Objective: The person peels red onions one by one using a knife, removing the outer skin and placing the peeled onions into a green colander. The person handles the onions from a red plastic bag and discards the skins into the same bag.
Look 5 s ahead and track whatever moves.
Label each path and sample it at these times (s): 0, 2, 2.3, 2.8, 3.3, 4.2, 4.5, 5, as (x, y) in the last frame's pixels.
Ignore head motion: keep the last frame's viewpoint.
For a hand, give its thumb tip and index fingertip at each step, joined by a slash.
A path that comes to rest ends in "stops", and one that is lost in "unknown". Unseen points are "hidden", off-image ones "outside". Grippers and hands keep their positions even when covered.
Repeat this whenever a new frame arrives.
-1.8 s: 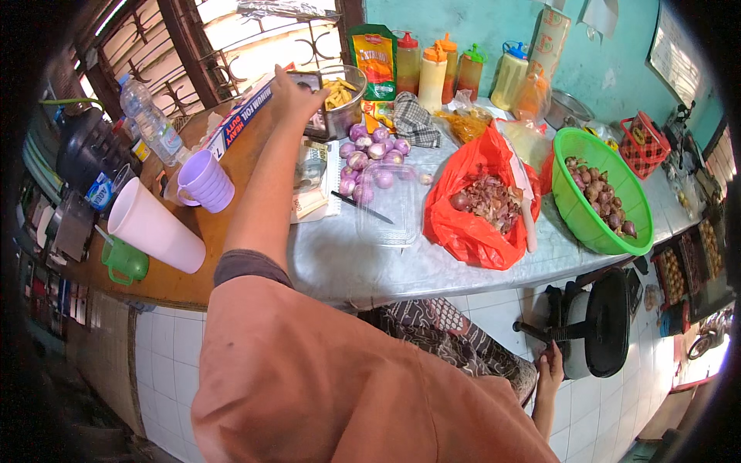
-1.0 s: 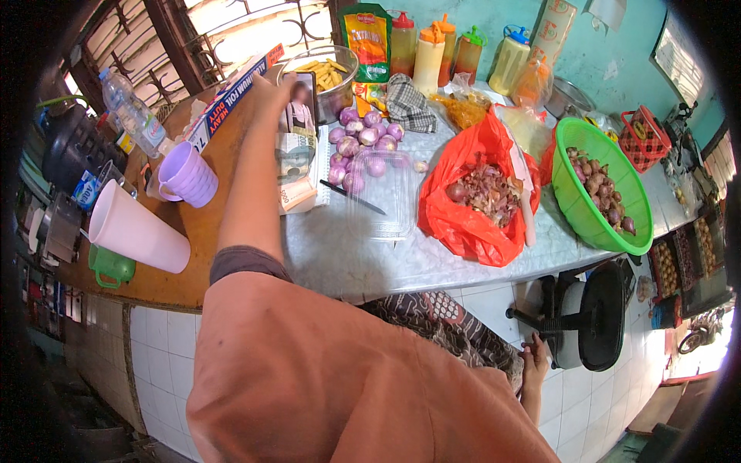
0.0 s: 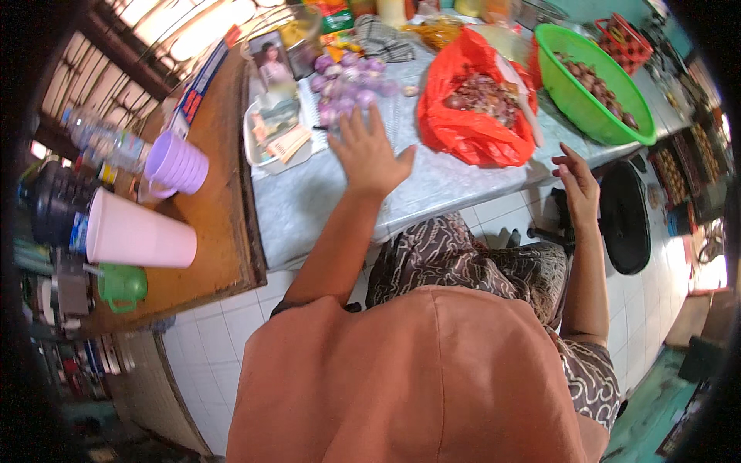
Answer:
clear plastic lid: (353, 106) (279, 128) stops
large kitchen knife: (518, 93) (518, 93) (514, 83) (508, 79) (530, 95) (521, 94) (532, 30) (472, 44)
red plastic bag with onion skins: (477, 102) (477, 102) (477, 102) (477, 102) (479, 112) (482, 110) (476, 115) (472, 120)
left hand: (409, 147)/(374, 106) (254, 119)/(236, 100) (256, 128)/(248, 113) (427, 134)/(426, 103) (475, 157)/(469, 150) (460, 115)/(457, 101) (441, 121)/(443, 105) (432, 123)/(436, 106)
right hand: (562, 167)/(561, 146) (544, 117)/(541, 103) (531, 130)/(532, 101) (526, 123)/(524, 95) (547, 138)/(538, 103) (551, 148)/(536, 114) (544, 83)/(533, 75) (511, 72)/(511, 72)

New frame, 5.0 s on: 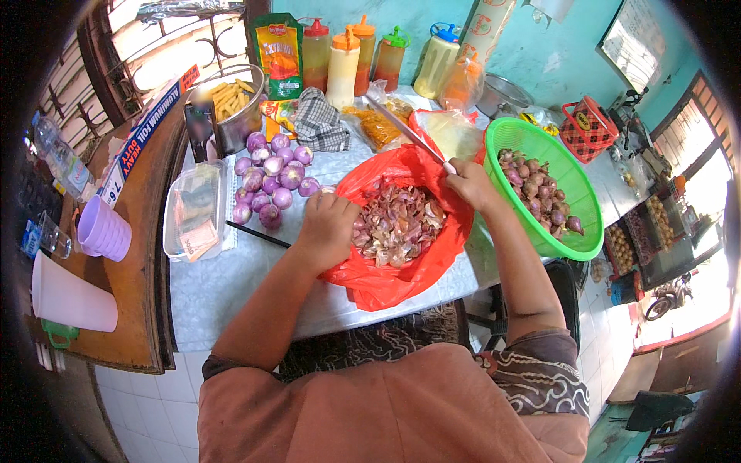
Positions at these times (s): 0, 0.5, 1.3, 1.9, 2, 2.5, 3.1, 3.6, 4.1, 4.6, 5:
large kitchen knife: (415, 139) (463, 76) (593, 124) (507, 139) (498, 138) (382, 208) (392, 203) (393, 181) (413, 181) (418, 170) (424, 174)
small red onion: hidden (394, 276) (387, 207) (405, 178) (410, 189) hidden hidden hidden (408, 216) (411, 220) (418, 233)
left hand: (348, 230)/(356, 211) (394, 290)/(404, 256) (387, 216)/(390, 194) (400, 176)/(403, 166) (399, 183)/(406, 173) (409, 235)/(412, 207) (401, 231)/(409, 210) (401, 228)/(401, 204) (407, 226)/(402, 203) (409, 232)/(406, 212) (416, 243)/(419, 217)
right hand: (447, 177)/(450, 174) (476, 140)/(469, 133) (547, 205)/(527, 187) (479, 213)/(478, 186) (468, 223)/(465, 189) (421, 264)/(432, 207) (422, 255)/(422, 215) (419, 244)/(415, 212) (431, 241)/(424, 210) (435, 227)/(424, 208) (446, 232)/(428, 216)

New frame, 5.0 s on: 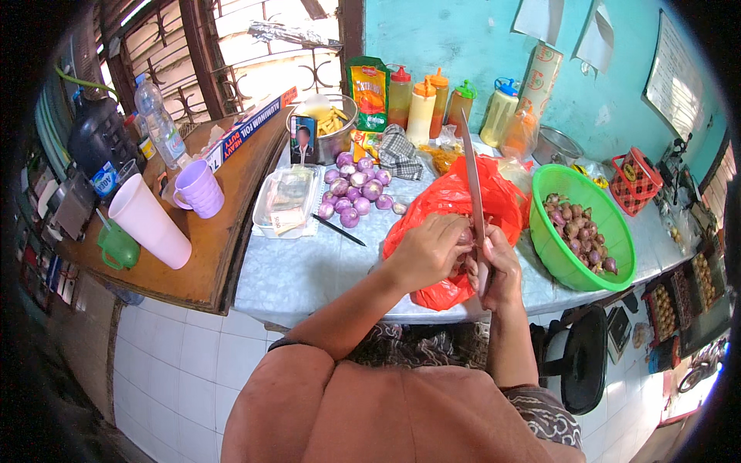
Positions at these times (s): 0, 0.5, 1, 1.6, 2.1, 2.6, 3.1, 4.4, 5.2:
large kitchen knife: (476, 197) (457, 242) (480, 211) (538, 238) (549, 258) (589, 273) (561, 271) (424, 218) (449, 167)
small red onion: (465, 236) (449, 260) (295, 392) (302, 393) (305, 383) (546, 370) (500, 296) hidden (415, 196)
left hand: (463, 247)/(468, 224) (448, 270)/(449, 248) (297, 396)/(290, 387) (300, 396)/(297, 387) (300, 390)/(297, 367) (548, 379)/(554, 364) (503, 311)/(506, 280) (443, 229)/(439, 212) (417, 205)/(412, 186)
right hand: (487, 239)/(475, 228) (473, 248)/(467, 241) (492, 217)/(490, 198) (549, 267)/(535, 244) (559, 288)/(542, 270) (591, 306)/(577, 280) (569, 306)/(550, 277) (464, 243)/(451, 213) (465, 196)/(456, 180)

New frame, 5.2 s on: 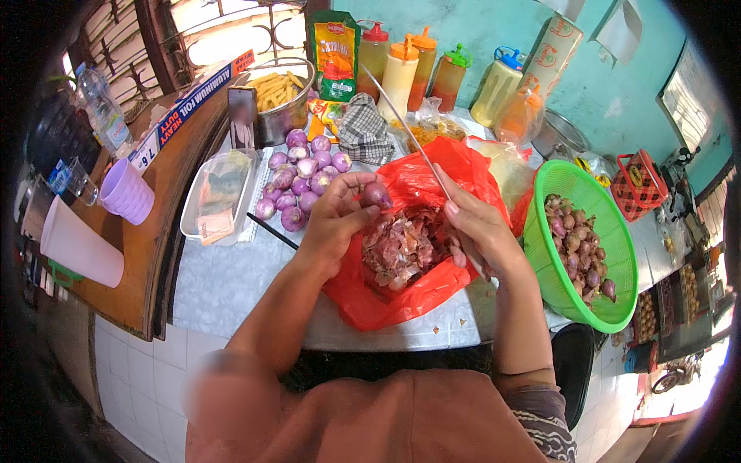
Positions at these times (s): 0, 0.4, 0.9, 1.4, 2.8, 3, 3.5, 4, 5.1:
large kitchen knife: (426, 160) (377, 218) (378, 211) (380, 229) (377, 217) (377, 222) (376, 216) (408, 216) (422, 181)
small red onion: (376, 197) (403, 220) (403, 223) (402, 226) (403, 224) (401, 224) (400, 225) (398, 226) (409, 228)
left hand: (377, 210)/(373, 182) (401, 237)/(396, 206) (402, 236)/(398, 210) (402, 237)/(399, 212) (402, 241)/(399, 212) (399, 236)/(395, 210) (396, 238)/(394, 211) (401, 238)/(394, 211) (404, 239)/(403, 205)
right hand: (444, 207)/(435, 177) (422, 263)/(422, 204) (425, 256)/(417, 216) (431, 262)/(421, 213) (424, 259)/(418, 214) (419, 265)/(416, 214) (418, 262)/(414, 216) (423, 247)/(412, 221) (447, 228)/(428, 206)

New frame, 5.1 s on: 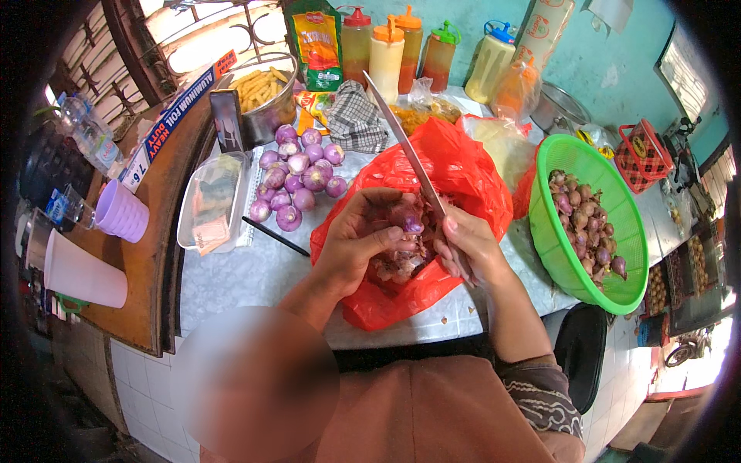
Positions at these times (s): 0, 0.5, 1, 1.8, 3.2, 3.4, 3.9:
large kitchen knife: (417, 168) (400, 201) (404, 186) (412, 199) (410, 176) (424, 165) (362, 237)
small red onion: (406, 219) (399, 218) (403, 217) (401, 216) (389, 208) (382, 200) (396, 210)
left hand: (402, 230)/(398, 195) (401, 231)/(393, 201) (401, 230)/(397, 201) (387, 209)/(391, 196) (375, 209)/(382, 186) (369, 201)/(376, 182) (376, 207)/(391, 202)
right hand: (447, 215)/(426, 193) (429, 234)/(413, 203) (438, 230)/(416, 201) (434, 227)/(415, 205) (443, 226)/(422, 206) (450, 214)/(428, 196) (416, 267)/(418, 200)

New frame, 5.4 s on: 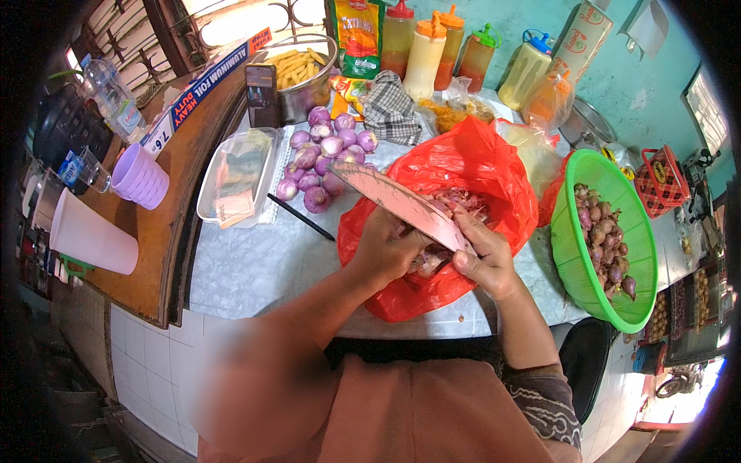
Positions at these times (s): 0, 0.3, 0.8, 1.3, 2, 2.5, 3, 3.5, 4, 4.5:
large kitchen knife: (411, 210) (414, 200) (422, 194) (437, 181) (417, 180) (413, 193) (405, 210) (448, 177) (477, 170) (451, 180)
left hand: (434, 234)/(430, 203) (435, 237)/(433, 207) (435, 230)/(423, 208) (439, 238)/(429, 211) (423, 209)/(437, 197) (433, 223)/(441, 213) (429, 215)/(448, 204) (431, 215)/(436, 197) (426, 216)/(444, 205) (420, 210)/(429, 187)
right hand: (452, 261)/(452, 206) (459, 256)/(446, 204) (461, 252)/(441, 207) (462, 233)/(443, 202) (451, 239)/(450, 199) (446, 244)/(453, 203) (448, 254)/(455, 210) (474, 238)/(456, 214) (486, 204)/(476, 185) (467, 220)/(468, 182)

